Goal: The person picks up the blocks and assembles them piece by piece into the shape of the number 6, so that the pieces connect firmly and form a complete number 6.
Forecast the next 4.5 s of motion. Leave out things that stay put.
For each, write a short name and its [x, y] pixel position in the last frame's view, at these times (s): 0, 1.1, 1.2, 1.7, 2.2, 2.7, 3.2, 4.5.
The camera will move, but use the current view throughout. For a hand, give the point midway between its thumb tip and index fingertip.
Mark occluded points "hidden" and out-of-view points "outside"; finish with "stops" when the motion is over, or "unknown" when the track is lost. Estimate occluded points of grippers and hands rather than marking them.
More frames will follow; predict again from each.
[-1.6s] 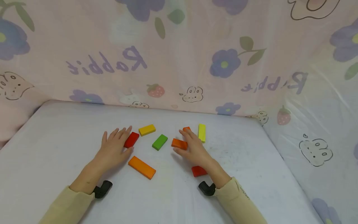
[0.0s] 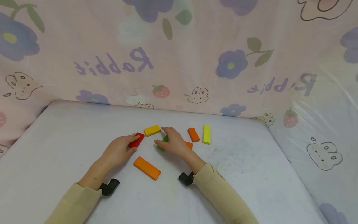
right hand: [159, 135] [152, 129] [151, 129] [151, 128] [149, 128] [149, 128] [152, 127] [144, 167]

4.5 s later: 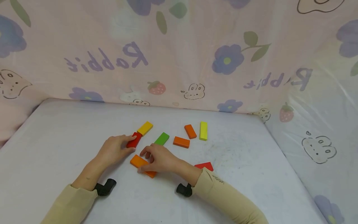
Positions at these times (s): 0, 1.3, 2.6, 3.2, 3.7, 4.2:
long orange block: [143, 166] [147, 160] [160, 129] [162, 121] stops
green wooden block: [162, 139] [162, 138] [181, 119] [184, 117] stops
right hand: [140, 165] [144, 156] [162, 124] [167, 117] [164, 118] [163, 120]

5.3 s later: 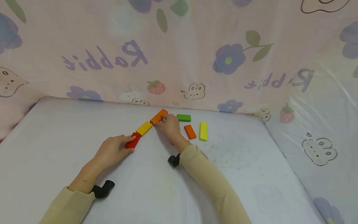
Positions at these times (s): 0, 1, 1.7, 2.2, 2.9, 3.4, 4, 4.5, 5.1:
right hand: [159, 119] [156, 124] [158, 128] [156, 127] [161, 126] [169, 136] [183, 144] [183, 144] [173, 144]

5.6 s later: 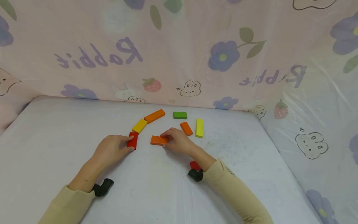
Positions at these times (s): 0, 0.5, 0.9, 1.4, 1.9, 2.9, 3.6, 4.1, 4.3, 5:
short orange block: [159, 141] [156, 141] [157, 141] [157, 140] [154, 141] stops
right hand: [163, 142] [160, 142] [161, 142] [160, 142] [158, 142] [156, 143] [170, 131] [180, 129] [182, 128] [187, 130]

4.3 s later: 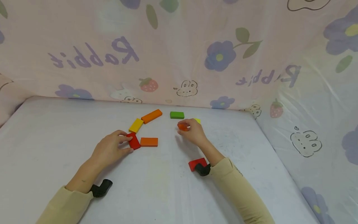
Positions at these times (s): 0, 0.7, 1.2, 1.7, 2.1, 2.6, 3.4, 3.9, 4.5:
short orange block: [183, 127] [183, 129] [180, 131] [176, 135] [172, 139] [170, 142] [167, 144] stops
right hand: [180, 128] [184, 130] [182, 134] [179, 138] [176, 142] [174, 144] [172, 146] [173, 141] [176, 127]

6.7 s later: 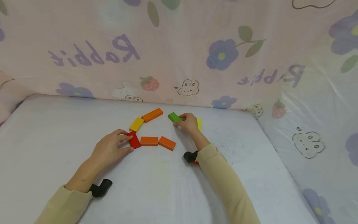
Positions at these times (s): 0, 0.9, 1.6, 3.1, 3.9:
green wooden block: [175, 118] [168, 123] [161, 132] [143, 157] [139, 158]
right hand: [178, 120] [171, 127] [164, 136] [145, 162] [141, 168]

